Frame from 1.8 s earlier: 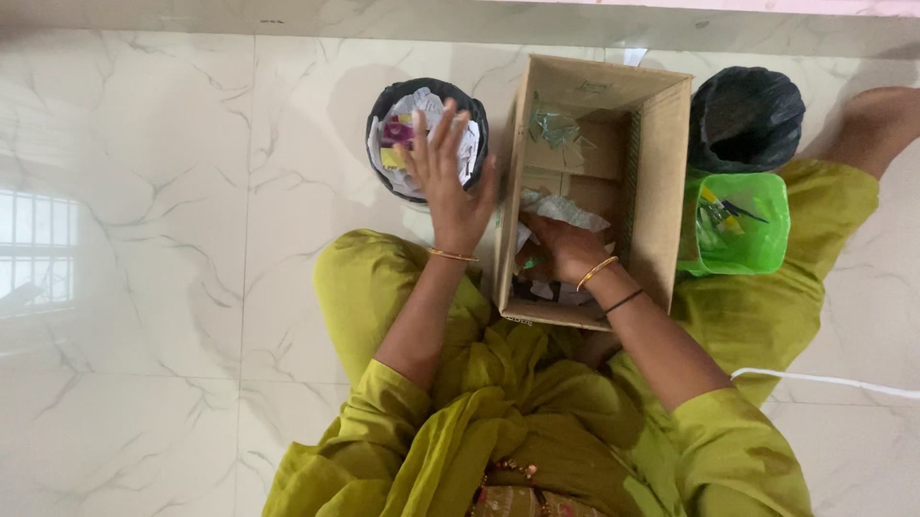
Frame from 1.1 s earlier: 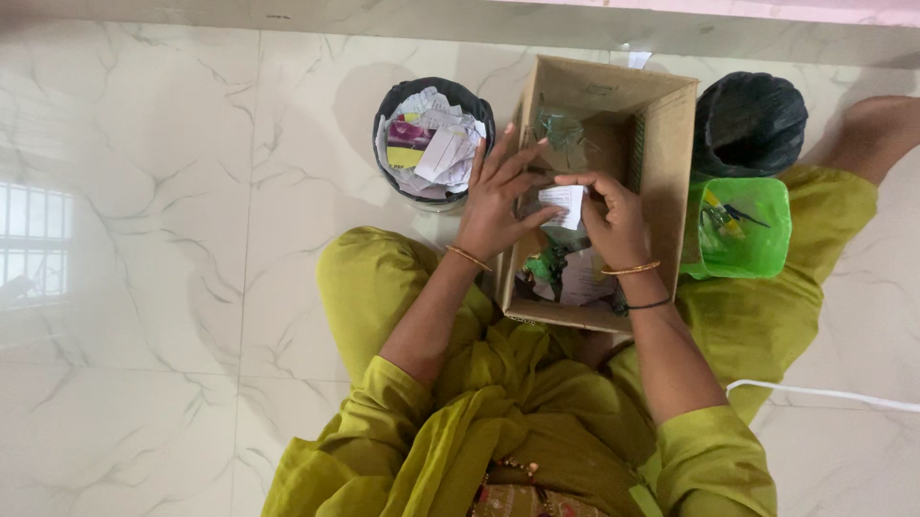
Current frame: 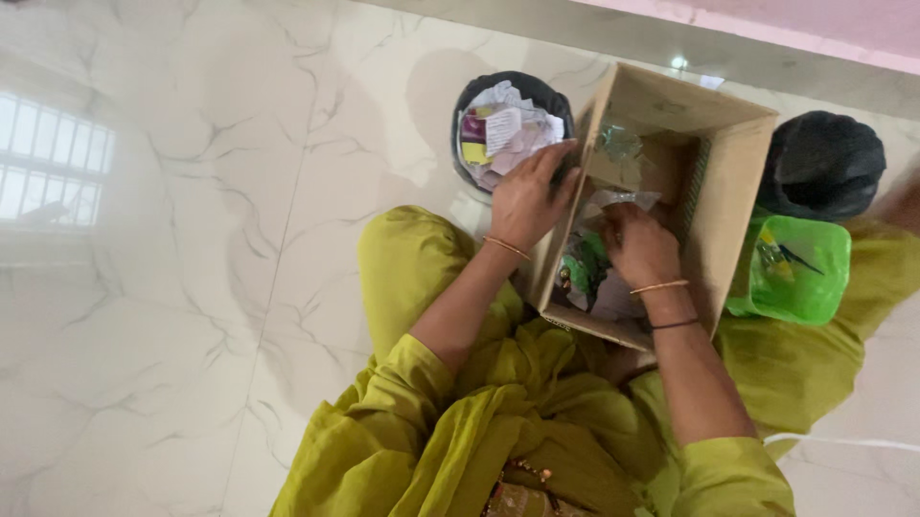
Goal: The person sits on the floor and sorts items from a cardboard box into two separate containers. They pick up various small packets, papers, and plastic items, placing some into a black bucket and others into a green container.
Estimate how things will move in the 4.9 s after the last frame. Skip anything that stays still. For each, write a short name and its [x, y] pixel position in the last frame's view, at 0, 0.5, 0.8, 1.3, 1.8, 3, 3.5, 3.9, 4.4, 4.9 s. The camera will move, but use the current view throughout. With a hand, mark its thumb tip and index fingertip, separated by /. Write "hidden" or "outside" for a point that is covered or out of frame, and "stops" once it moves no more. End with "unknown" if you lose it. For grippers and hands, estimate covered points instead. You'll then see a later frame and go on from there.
brown cardboard scrap: hidden [622, 201] [622, 205] [487, 132] [500, 131] stops
green and white plastic wrapper: hidden hidden hidden [609, 237] [591, 239] [854, 262] [786, 278] [786, 278] [786, 278] hidden
clear plastic packet with orange print: [621, 201] [621, 201] [621, 201] [621, 201] [621, 201] [621, 201] [621, 201] [578, 255] [625, 225] [738, 271]
left hand: [572, 173]/[567, 142] [608, 210]/[606, 186] [609, 218]/[605, 197] [508, 135]/[500, 121] [567, 166]/[569, 127] [588, 197]/[592, 168] [588, 198]/[592, 167] [580, 198]/[591, 165] [584, 193]/[593, 162] [582, 191]/[592, 164]
right hand: [608, 226]/[608, 214] [618, 210]/[630, 208] [613, 214]/[621, 209] [599, 240]/[610, 207] [601, 255]/[607, 221] [843, 285]/[861, 273] [772, 266]/[777, 234] [568, 278]/[575, 220] [630, 227]/[642, 202] [748, 261]/[759, 253]

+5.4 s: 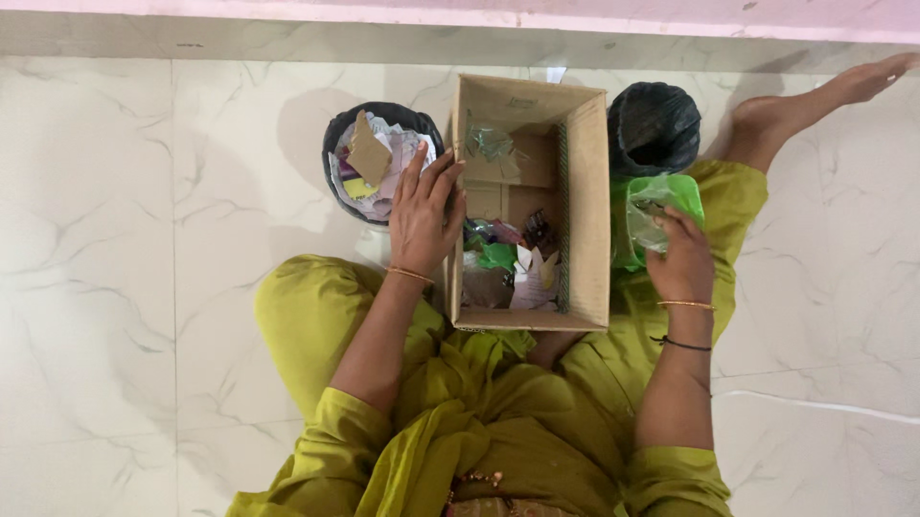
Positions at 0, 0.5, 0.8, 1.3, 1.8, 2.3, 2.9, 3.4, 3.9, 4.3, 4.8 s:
clear plastic scrap: hidden hidden hidden [606, 248] [620, 258] [654, 195] hidden hidden hidden hidden hidden
green plastic piece: [496, 256] [496, 256] [496, 256] [496, 256] [496, 256] [496, 256] [496, 256] [500, 257] [544, 235] [560, 229] [654, 220]
left hand: [458, 192]/[459, 165] [460, 192]/[460, 164] [460, 193]/[462, 165] [451, 208]/[463, 188] [475, 193]/[487, 177] [464, 195]/[473, 181] [465, 187]/[469, 172] [496, 262]/[515, 233] [521, 227]/[527, 204] [542, 226]/[542, 209] [489, 233]/[484, 216]
right hand: [654, 246]/[658, 214] [658, 229]/[659, 202] [646, 237]/[655, 200] [601, 286]/[595, 262] [596, 294]/[595, 265] [646, 217]/[651, 223] [609, 237]/[606, 222] [570, 227]/[555, 218] [568, 227]/[561, 208] [583, 229]/[582, 218] [646, 213]/[649, 206]

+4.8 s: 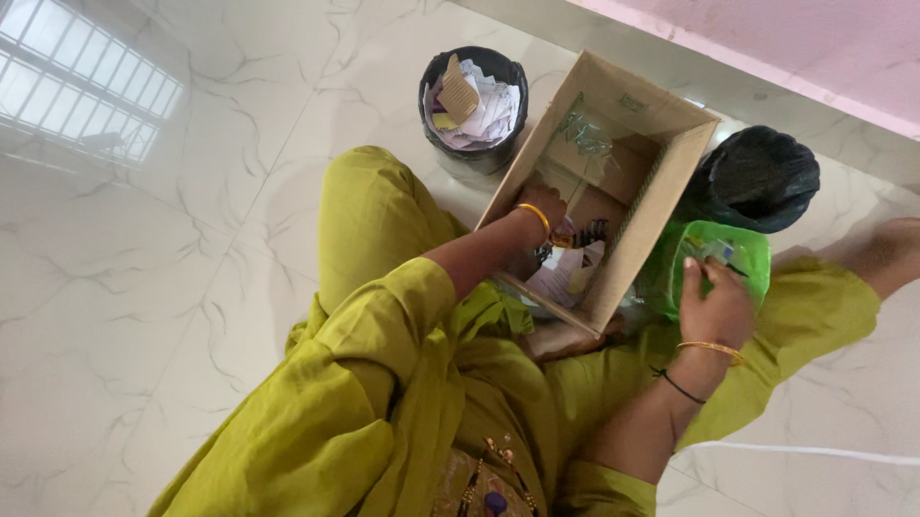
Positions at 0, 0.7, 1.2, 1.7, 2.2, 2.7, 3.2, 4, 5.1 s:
small red and white packet: hidden hidden [599, 200] [627, 215] [684, 221] [723, 270] [713, 278] [698, 290] [698, 290]
left hand: [550, 229]/[553, 213] [553, 204]/[556, 199] [572, 206]/[579, 192] [593, 230]/[593, 210] [572, 223]/[567, 214] [546, 266]/[555, 247] [545, 267]/[575, 261] [573, 235]/[582, 230] [585, 225]/[604, 192]
right hand: [698, 260]/[705, 256] [697, 232]/[699, 223] [660, 228]/[677, 213] [616, 223]/[629, 203] [679, 227]/[691, 215] [726, 288]/[727, 266] [696, 258]/[702, 240] [597, 259]/[595, 214] [584, 240]/[601, 203]

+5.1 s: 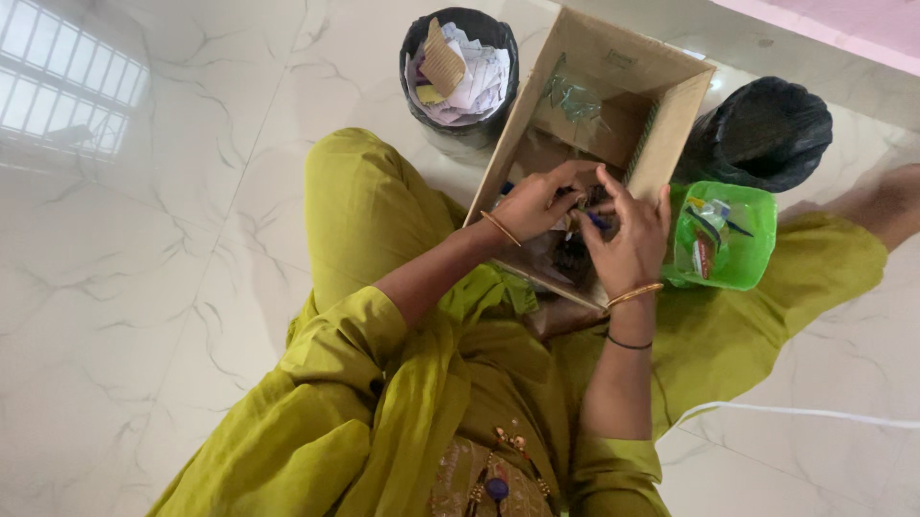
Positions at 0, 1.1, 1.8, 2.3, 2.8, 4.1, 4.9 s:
small blue plastic piece: [598, 221] [732, 225] [720, 242] stops
black and silver hair clip: [586, 201] [714, 212] stops
bunch of white paper scraps: hidden hidden hidden [567, 189] [558, 196] [574, 218] [510, 114]
left hand: [580, 198]/[598, 161] [574, 226]/[584, 223] [549, 206]/[550, 198] [566, 212]/[557, 190] [566, 197]/[553, 173] [549, 176]/[560, 162] [494, 105]/[481, 100]
right hand: [580, 215]/[596, 173] [723, 234]/[749, 221] [599, 208]/[597, 192] [606, 205]/[605, 181] [600, 204]/[601, 188] [605, 208]/[609, 208] [611, 200]/[607, 199]

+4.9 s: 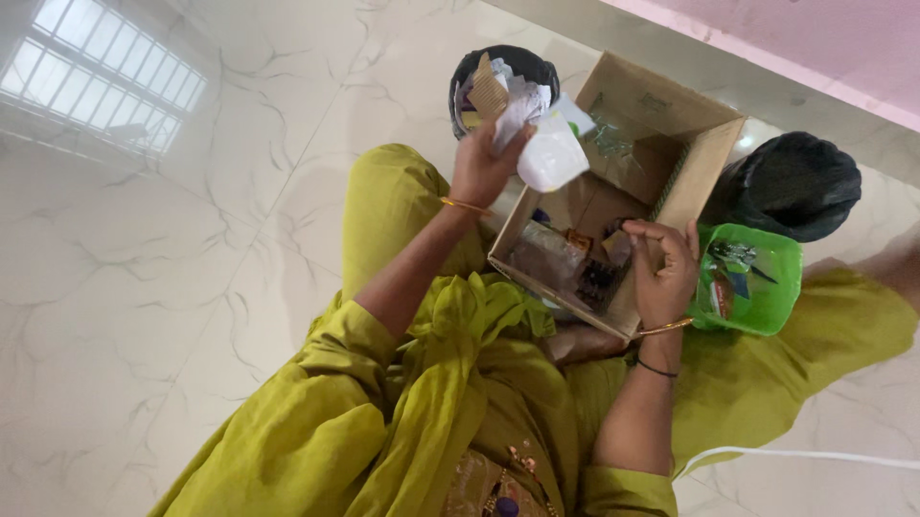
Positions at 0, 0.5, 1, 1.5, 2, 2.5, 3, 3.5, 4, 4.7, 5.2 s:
bunch of white paper scraps: [545, 146] [522, 106] [505, 119] stops
crumpled translucent plastic bag: [546, 258] [546, 258] [546, 258] [585, 252] [654, 193] [656, 214] [743, 268] [741, 268] [756, 272] stops
small yellow and white wrapper: hidden hidden hidden hidden hidden hidden hidden hidden hidden [621, 237] [649, 235]
left hand: [531, 137]/[520, 132] [531, 118]/[514, 86] [597, 206]/[606, 192] [571, 231]/[574, 228] [608, 208]/[615, 196] [630, 242]/[620, 217] [614, 240]/[613, 232] [619, 239]/[620, 226] [619, 237]/[622, 225] [612, 232]/[609, 223] [600, 245]/[591, 239]
right hand: [635, 231]/[631, 231] [638, 232]/[635, 231] [643, 232]/[635, 231] [643, 234]/[634, 233] [631, 238]/[670, 206] [670, 241]/[675, 238] [741, 284]/[750, 273] [743, 273]/[745, 273] [785, 266]/[796, 253] [647, 239]/[655, 213] [672, 240]/[677, 227]

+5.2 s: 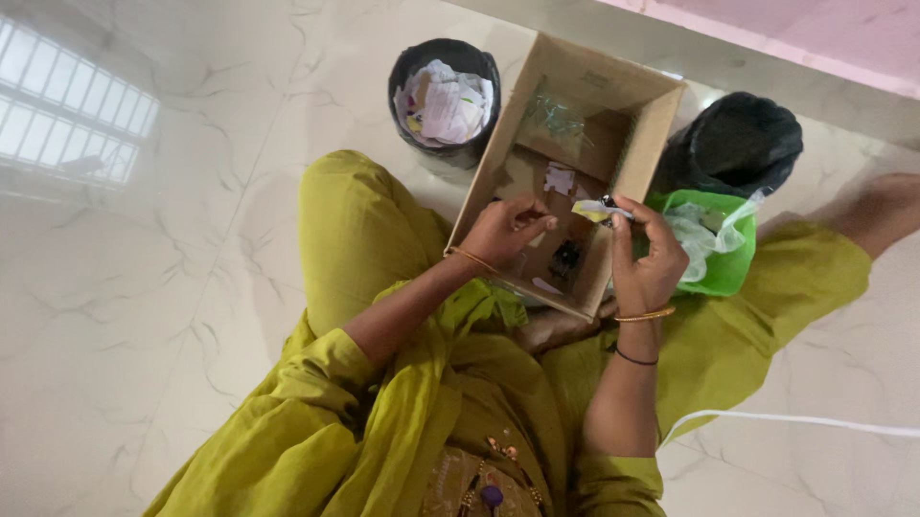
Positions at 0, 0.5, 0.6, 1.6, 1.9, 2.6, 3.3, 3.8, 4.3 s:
black claw hair clip: [565, 258] [565, 258] [565, 258] hidden hidden [590, 171] [579, 239] [641, 228] [641, 228]
left hand: [556, 226]/[548, 220] [571, 316]/[561, 286] [572, 315]/[561, 284] [608, 219]/[617, 222] [581, 222]/[579, 218] [577, 165]/[565, 154] [569, 231]/[577, 206] [476, 197]/[478, 146] [464, 210]/[489, 183]
right hand: [621, 214]/[625, 200] [713, 236]/[714, 229] [693, 227]/[698, 233] [593, 216]/[584, 216] [613, 217]/[605, 213] [646, 273]/[666, 261] [598, 244]/[621, 218] [671, 231]/[696, 214] [546, 203]/[545, 182]

